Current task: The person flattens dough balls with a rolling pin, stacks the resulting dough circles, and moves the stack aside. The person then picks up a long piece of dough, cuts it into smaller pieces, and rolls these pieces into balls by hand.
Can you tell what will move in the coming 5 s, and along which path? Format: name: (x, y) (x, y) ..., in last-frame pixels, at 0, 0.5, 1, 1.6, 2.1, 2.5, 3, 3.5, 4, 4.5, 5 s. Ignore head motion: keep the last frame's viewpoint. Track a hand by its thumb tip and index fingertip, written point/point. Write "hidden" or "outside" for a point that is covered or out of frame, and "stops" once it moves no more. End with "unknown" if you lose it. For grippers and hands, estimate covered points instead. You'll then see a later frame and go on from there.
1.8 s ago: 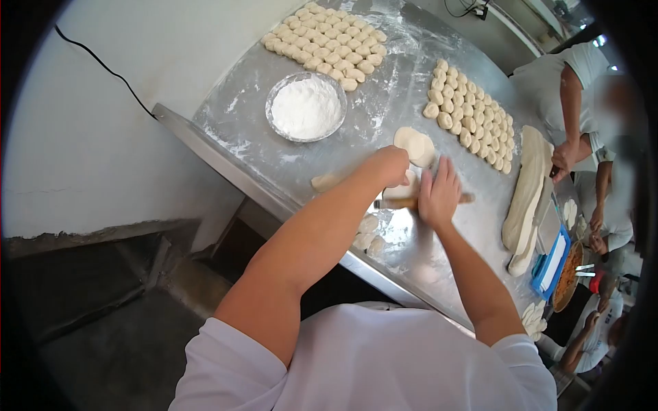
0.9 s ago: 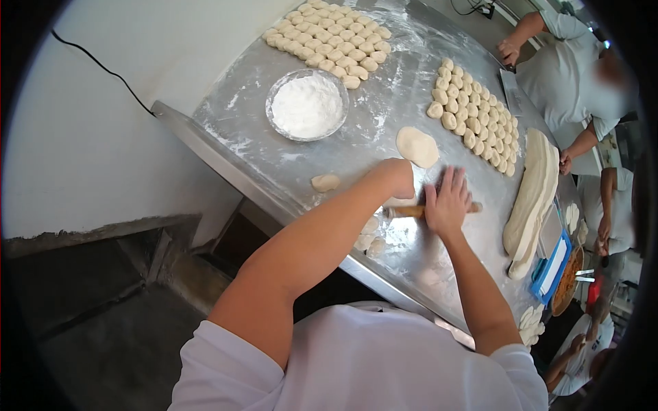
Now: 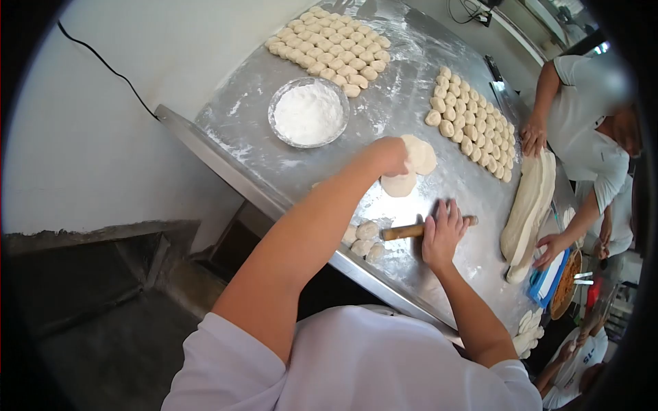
wooden rolling pin: (429, 228) (428, 226) (428, 228) (429, 225) (438, 235) (433, 203) (432, 204) (431, 205) (431, 202) (432, 198) (433, 209)
dough circle: (398, 180) (389, 146) stops
small dough piece: (367, 230) (367, 230) (362, 224) (370, 178) (395, 196) (409, 208) (410, 207) (411, 206) (411, 204) (415, 196) (410, 197)
left hand: (403, 175)/(398, 166) (387, 169)/(381, 158) (378, 198)/(377, 190) (396, 158)/(381, 162) (401, 202)/(399, 188) (419, 200)/(408, 192) (413, 206)/(407, 202) (418, 202)/(409, 197) (411, 201)/(399, 195) (417, 199)/(408, 192) (412, 203)/(404, 196)
right hand: (429, 220)/(444, 201) (429, 215)/(440, 196) (428, 217)/(439, 198) (427, 213)/(437, 194) (438, 231)/(447, 212) (433, 162)/(451, 150) (428, 178)/(445, 162) (430, 176)/(447, 159) (432, 169)/(453, 154) (436, 164)/(457, 151) (437, 187)/(453, 172)

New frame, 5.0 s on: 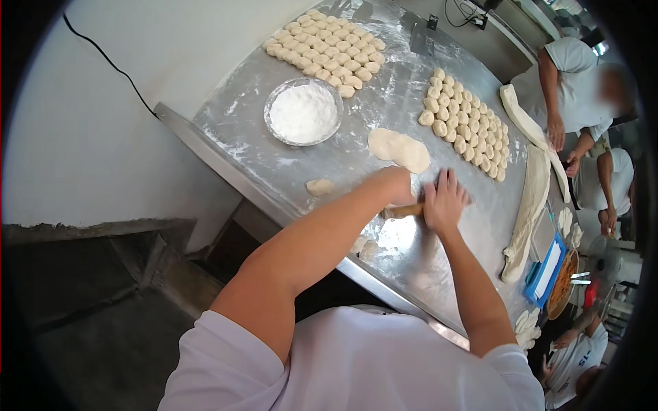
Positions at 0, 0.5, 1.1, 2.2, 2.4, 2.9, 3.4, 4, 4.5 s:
wooden rolling pin: (427, 208) (427, 214) (422, 205) (425, 227) (428, 228) (431, 232) (435, 237) stops
small dough piece: (403, 195) (399, 197) (397, 197) (392, 148) stops
small dough piece: (355, 220) (355, 220) (355, 220) (355, 220) (363, 216) (399, 211) (409, 212) stops
left hand: (405, 201)/(397, 194) (399, 198)/(395, 193) (397, 197)/(389, 187) (379, 204)/(382, 185) (373, 229)/(378, 211) (430, 207)/(417, 201) (415, 214)/(410, 201) (418, 214)/(405, 210) (417, 204)/(406, 201)
right hand: (430, 186)/(446, 171) (432, 193)/(448, 178) (425, 181)/(442, 168) (429, 225)/(441, 207) (434, 227)/(445, 209) (435, 236)/(448, 215) (437, 240)/(453, 221) (438, 243)/(445, 224) (438, 237)/(445, 219)

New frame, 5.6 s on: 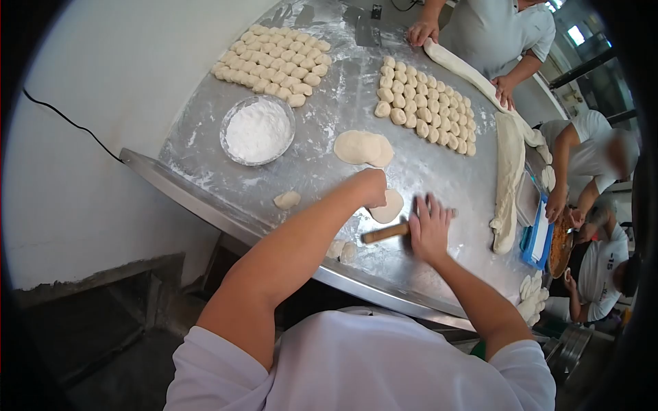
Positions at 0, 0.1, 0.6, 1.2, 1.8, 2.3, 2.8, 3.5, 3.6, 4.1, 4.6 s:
wooden rolling pin: (409, 226) (406, 203) (407, 219) (400, 198) (400, 197) (408, 229) (418, 229) (419, 228) (418, 228) (422, 235) (433, 241)
small dough piece: (387, 206) (382, 206) (376, 207) (372, 206) (376, 194) (350, 149) (342, 146) stops
small dough piece: (349, 253) (349, 253) (349, 253) (349, 253) (349, 253) (349, 253) (348, 248) (385, 217) (383, 217) (385, 214) (395, 213)
small dough piece: (335, 249) (335, 249) (335, 249) (335, 249) (335, 249) (335, 249) (335, 242) (377, 206) (367, 203) (352, 201) (352, 201)
left hand: (384, 201)/(375, 196) (387, 195)/(377, 192) (385, 203)/(372, 198) (387, 203)/(373, 196) (379, 194)/(368, 188) (347, 141)/(342, 132) (340, 249)/(341, 230) (376, 214)/(380, 201) (366, 210)/(369, 200) (403, 208)/(391, 203) (416, 195)/(407, 192)
right hand: (413, 219)/(422, 198) (406, 170)/(422, 152) (407, 202)/(420, 182) (394, 167)/(411, 150) (400, 159)/(418, 145) (409, 221)/(419, 202) (421, 219)/(430, 199) (386, 228)/(393, 209) (386, 226)/(392, 211) (421, 232)/(428, 216) (432, 245)/(438, 226)

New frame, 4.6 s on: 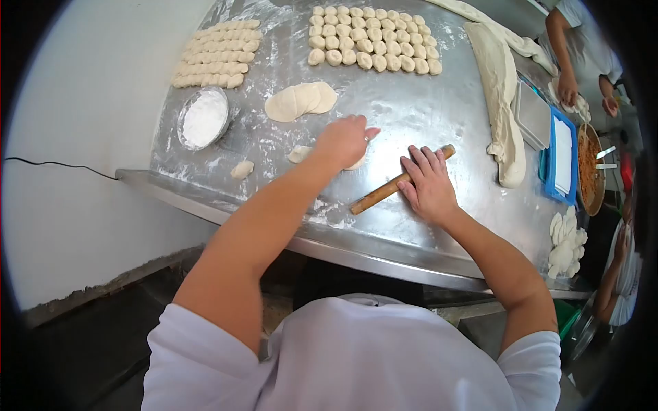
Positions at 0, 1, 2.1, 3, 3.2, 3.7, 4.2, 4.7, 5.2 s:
wooden rolling pin: (403, 180) (385, 151) (376, 142) (385, 172) (386, 173) (391, 173) (383, 156) (389, 170) (388, 168)
small dough piece: (352, 156) (356, 163) (353, 154) (282, 106) (274, 108) stops
small dough piece: (300, 154) (300, 154) (300, 154) (300, 154) (300, 154) (344, 151) (355, 156) (347, 155) (348, 153)
left hand: (369, 131)/(359, 130) (360, 153)/(346, 157) (347, 144)/(339, 144) (281, 104)/(276, 96) (289, 129)/(277, 117) (370, 130)/(354, 131) (351, 152)/(344, 146) (347, 146)/(336, 147) (346, 153)/(337, 152)
right hand: (401, 185)/(406, 161) (367, 121)/(380, 96) (358, 102)/(374, 87) (383, 172)/(390, 147) (385, 177)/(391, 149) (391, 177)/(396, 150) (369, 141)/(384, 112) (386, 164)/(392, 138) (387, 160)/(393, 136)

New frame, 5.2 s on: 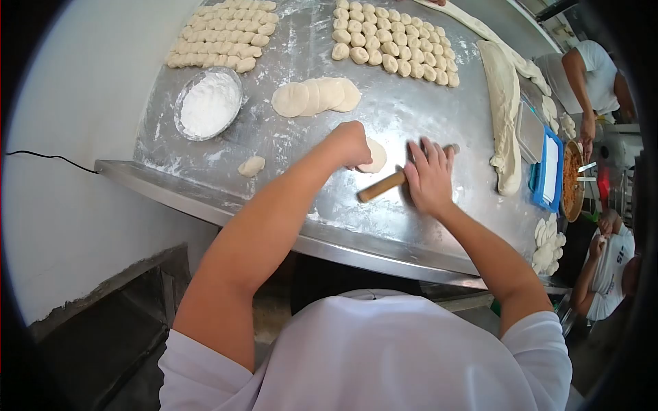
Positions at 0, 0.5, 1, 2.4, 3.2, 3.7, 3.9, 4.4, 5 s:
wooden rolling pin: (409, 174) (405, 175) (401, 178) (405, 178) (411, 169) (413, 177) (401, 140) (400, 139) (393, 142)
small dough piece: (370, 156) (369, 155) (366, 153) (283, 97) stops
small dough piece: (251, 165) (251, 165) (251, 165) (362, 153) (389, 164) (376, 156) (372, 155) (376, 149) (371, 141)
left hand: (371, 156)/(359, 154) (369, 156)/(357, 156) (366, 145)/(358, 144) (367, 166)/(353, 148) (387, 158)/(377, 150) (375, 154)/(367, 152) (378, 138)/(363, 139) (379, 140)/(364, 142) (372, 137)/(359, 137)
right hand: (410, 167)/(416, 143) (407, 173)/(412, 148) (407, 178)/(408, 152) (407, 181)/(409, 157) (408, 157)/(420, 132) (413, 171)/(418, 148) (390, 111)/(398, 94) (384, 104)/(398, 84) (383, 108)/(398, 89)

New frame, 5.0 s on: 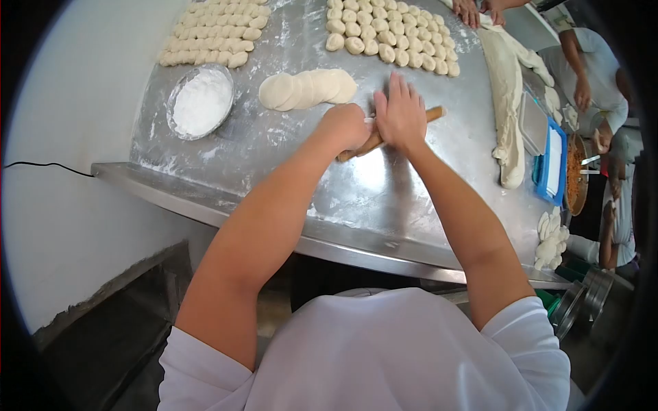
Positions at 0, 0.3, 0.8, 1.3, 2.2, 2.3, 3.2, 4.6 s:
wooden rolling pin: (392, 135) (402, 161) (400, 159) (410, 172) (391, 135) (393, 150) (406, 183) (413, 188)
small dough piece: (368, 134) (370, 142) (364, 136) (367, 136) (371, 143) (367, 142) (279, 95) hidden
stack of dough circles: (307, 88) (307, 88) (307, 88) (307, 88) (307, 88) (307, 88) (307, 88) (327, 91)
left hand: (370, 130)/(356, 130) (365, 141)/(357, 133) (366, 128)/(358, 121) (367, 129)/(360, 123) (375, 132)/(364, 130) (374, 129)/(364, 128) (272, 101)/(275, 81) (312, 104)/(323, 79)
right hand: (380, 100)/(396, 79) (403, 150)/(405, 125) (402, 150)/(406, 123) (415, 182)/(419, 153) (381, 100)/(398, 79) (390, 128)/(407, 103) (409, 174)/(423, 148) (419, 171)/(435, 150)

